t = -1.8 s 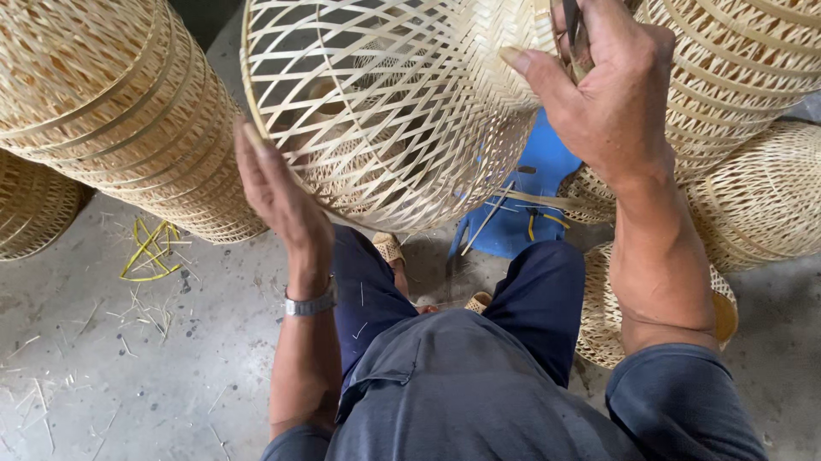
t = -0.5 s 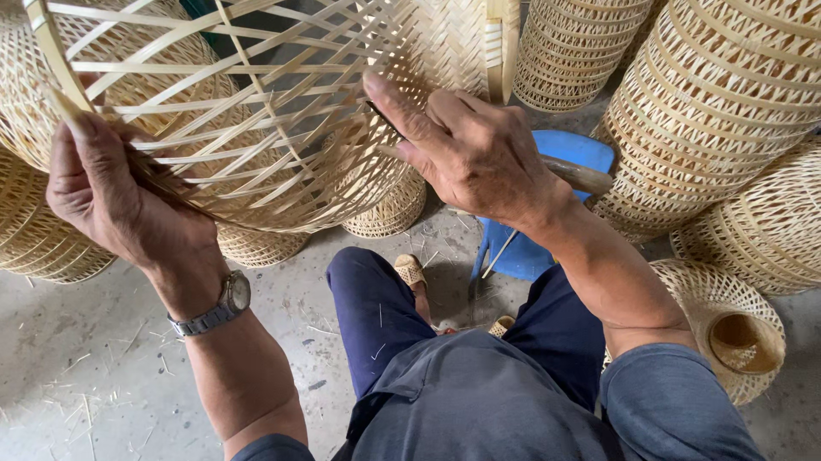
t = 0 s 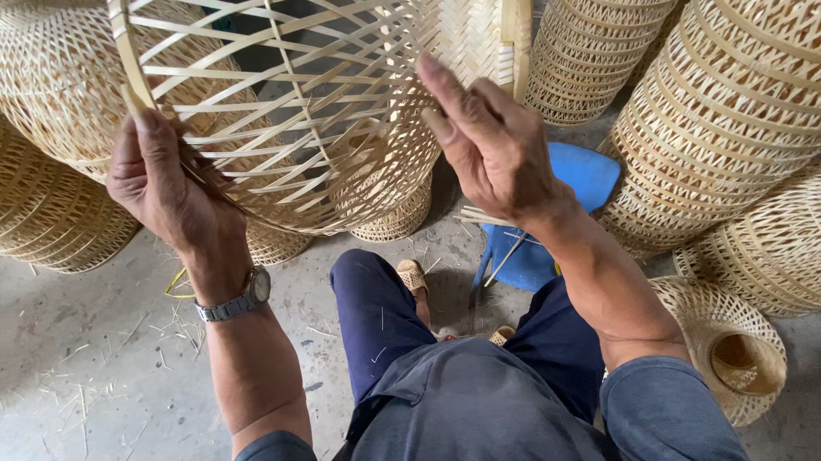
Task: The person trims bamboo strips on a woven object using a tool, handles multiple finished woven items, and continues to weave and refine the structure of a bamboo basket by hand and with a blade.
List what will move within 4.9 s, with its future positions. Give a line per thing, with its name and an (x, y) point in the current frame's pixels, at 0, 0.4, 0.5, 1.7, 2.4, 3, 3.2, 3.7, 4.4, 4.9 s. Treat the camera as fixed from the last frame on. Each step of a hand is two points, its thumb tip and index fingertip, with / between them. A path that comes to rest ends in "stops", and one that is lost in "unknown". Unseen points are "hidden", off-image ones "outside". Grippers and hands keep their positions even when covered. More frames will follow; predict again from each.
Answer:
open-weave bamboo basket with narrow neck: (321, 96) (345, 97) (345, 98) (374, 96) (401, 95) (420, 110) (423, 109) (423, 110) (407, 108) (376, 86)
wooden-handled knife: (494, 154) (467, 153) (467, 154) (559, 122) (554, 130) (569, 146) (574, 155) (579, 166) (586, 135) (541, 182)
left hand: (142, 121)/(161, 116) (170, 122)/(175, 99) (173, 123)/(182, 102) (214, 156)/(217, 137) (260, 150)/(266, 134) (281, 152)/(280, 135) (279, 149)/(287, 140) (282, 159)/(285, 138) (249, 154)/(263, 140) (245, 148)/(235, 115)
right hand: (420, 125)/(423, 78) (374, 160)/(360, 83) (372, 161)/(352, 81) (511, 65)/(525, 63) (511, 94)/(524, 99) (530, 119)/(545, 125) (535, 128)/(549, 136) (536, 142)/(550, 142) (562, 138)/(574, 109) (430, 175)/(443, 92)

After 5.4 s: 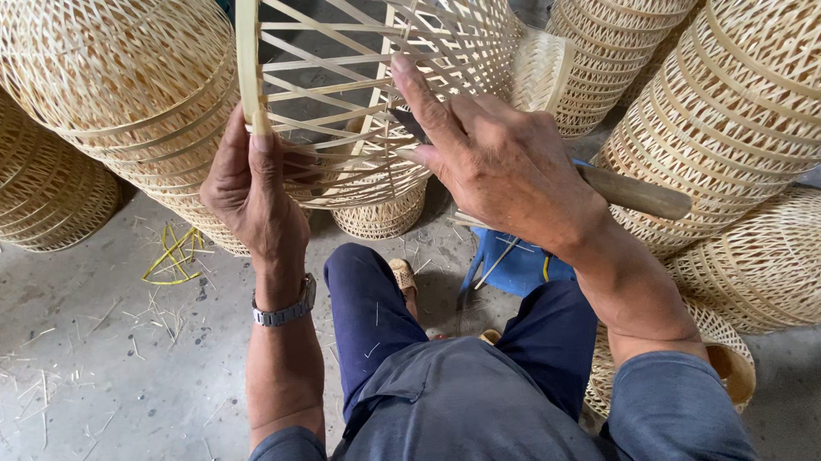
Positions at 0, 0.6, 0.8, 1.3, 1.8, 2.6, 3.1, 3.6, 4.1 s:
open-weave bamboo basket with narrow neck: (391, 83) (390, 87) (379, 95) (386, 88) (378, 91) (387, 107) (373, 102) (380, 98) (396, 92)
wooden-handled knife: (539, 164) (531, 153) (524, 114) (576, 83) (536, 127) (550, 68) (536, 141) (554, 82) (562, 160)
left hand: (260, 136)/(252, 102) (265, 134)/(256, 101) (260, 137)/(253, 104) (247, 148)/(243, 116) (258, 151)/(252, 120) (249, 155)/(247, 127) (254, 153)/(251, 125) (243, 166)/(241, 136) (271, 177)/(264, 151)
right hand: (411, 160)/(400, 64) (408, 135)/(375, 97) (452, 70)/(434, 24) (507, 40)/outside (414, 125)/(401, 22) (485, 36)/(450, 1) (410, 146)/(392, 61) (518, 61)/(541, 10) (519, 139)/(527, 128)

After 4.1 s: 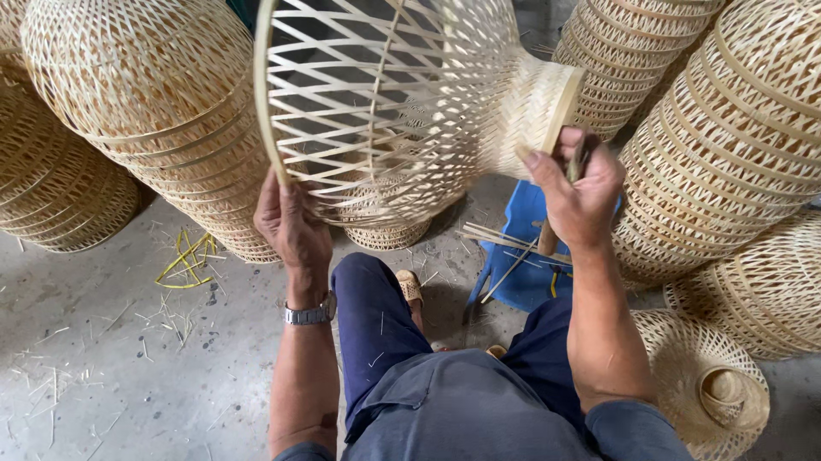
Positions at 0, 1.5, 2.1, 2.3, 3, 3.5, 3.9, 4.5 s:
open-weave bamboo basket with narrow neck: (410, 102) (442, 97) (400, 94) (400, 94) (414, 102) (388, 98) (397, 93) (400, 106)
wooden-handled knife: (571, 173) (558, 210) (470, 214) (470, 212) (492, 192) (496, 222) (495, 198) (530, 157)
left hand: (286, 180)/(280, 156) (336, 145)/(330, 130) (335, 155)/(328, 143) (337, 155)/(331, 150) (324, 157)/(320, 147) (285, 147)/(288, 139) (292, 147)/(295, 139) (292, 127)/(292, 121)
right hand: (530, 151)/(537, 140) (537, 181)/(541, 121) (399, 194)/(420, 114) (401, 191)/(420, 112) (442, 156)/(448, 120) (442, 195)/(457, 137) (402, 180)/(406, 117) (458, 116)/(429, 93)

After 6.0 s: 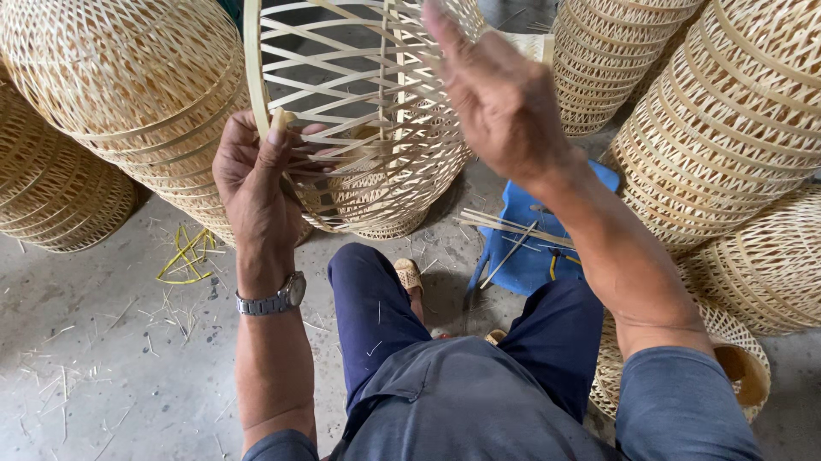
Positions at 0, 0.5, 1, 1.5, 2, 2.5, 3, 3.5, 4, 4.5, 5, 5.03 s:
open-weave bamboo basket with narrow neck: (378, 102) (374, 87) (359, 81) (361, 87) (338, 75) (322, 66) (334, 74) (354, 84) (359, 86) (372, 100) (361, 87) (361, 87)
wooden-handled knife: (513, 115) (464, 162) (464, 167) (499, 131) (449, 163) (438, 187) (444, 147) (498, 143) (509, 137) (533, 72) (459, 183) (459, 179)
left hand: (275, 127)/(277, 119) (256, 128)/(260, 119) (257, 135)/(261, 127) (247, 139)/(250, 130) (247, 145)/(247, 135) (257, 159)/(253, 153) (253, 148)/(251, 135) (249, 137)/(249, 131) (255, 138)/(255, 129) (252, 135)/(255, 127) (241, 136)/(242, 128) (240, 137)/(241, 128)
right hand: (435, 79)/(421, 33) (404, 149)/(393, 72) (381, 144)/(366, 98) (440, 84)/(447, 42) (391, 145)/(394, 68) (379, 136)/(374, 81) (392, 124)/(377, 87) (397, 138)/(383, 73) (389, 140)/(350, 90) (469, 37)/outside (414, 164)/(412, 101) (413, 164)/(412, 101)

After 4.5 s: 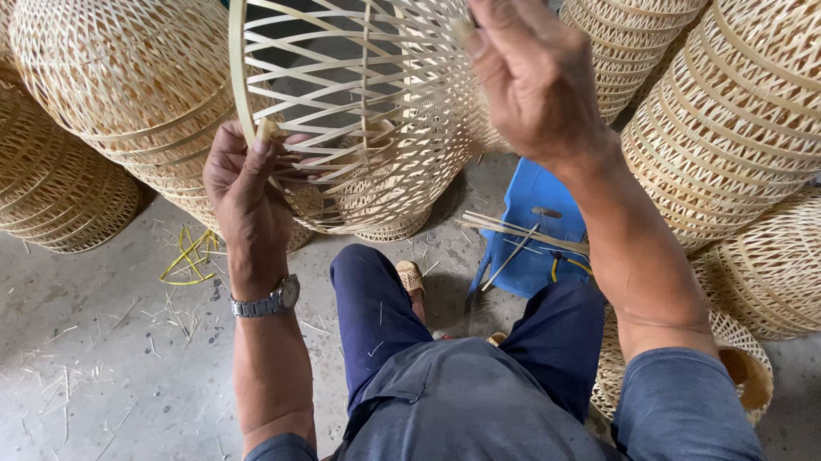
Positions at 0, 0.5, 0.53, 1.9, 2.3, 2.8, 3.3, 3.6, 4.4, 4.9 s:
open-weave bamboo basket with narrow neck: (378, 102) (368, 90) (368, 90) (421, 94) (425, 104) (419, 99) (394, 86) (352, 79) (320, 77) (340, 107)
wooden-handled knife: (539, 77) (464, 186) (464, 182) (557, 138) (570, 147) (590, 150) (631, 145) (486, 191) (459, 165) (511, 156)
left hand: (260, 135)/(263, 128) (249, 137)/(250, 129) (248, 137)/(249, 129) (364, 135)/(332, 105) (368, 144)/(330, 124) (269, 125)/(252, 98) (238, 119)/(245, 108) (235, 130)/(238, 114) (232, 158)/(240, 150) (233, 141)/(239, 133)
right hand: (475, 42)/outside (419, 166)/(419, 104) (418, 167)/(418, 104) (507, 116)/(527, 112) (517, 127)/(537, 128) (538, 119)/(558, 122) (593, 125)/(617, 94) (455, 162)/(465, 92) (410, 118)/(419, 59) (436, 128)/(404, 100)

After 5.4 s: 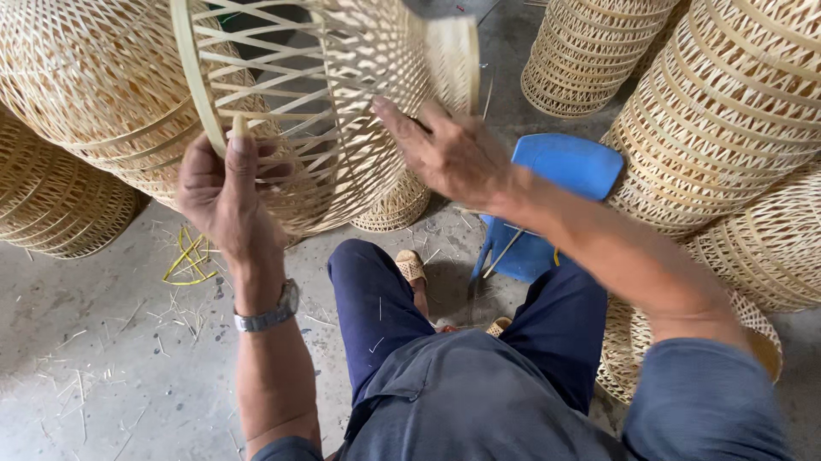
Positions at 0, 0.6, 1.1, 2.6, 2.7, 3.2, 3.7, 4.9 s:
open-weave bamboo basket with narrow neck: (327, 100) (317, 81) (327, 86) (343, 77) (338, 76) (312, 68) (309, 67) (338, 92)
wooden-handled knife: (455, 151) (416, 167) (427, 168) (438, 160) (442, 161) (410, 155) (409, 144) (482, 104)
left hand: (236, 139)/(241, 129) (232, 166)/(236, 150) (251, 175)/(251, 160) (216, 153)/(235, 140) (212, 151)/(231, 140) (225, 158)/(241, 137) (232, 159)/(247, 141) (249, 152)/(268, 143)
right hand: (404, 138)/(379, 103) (377, 139)/(386, 71) (369, 142)/(372, 86) (381, 144)/(390, 75) (390, 139)/(394, 66) (361, 133)/(364, 56) (345, 121)/(334, 63) (362, 137)/(317, 56)

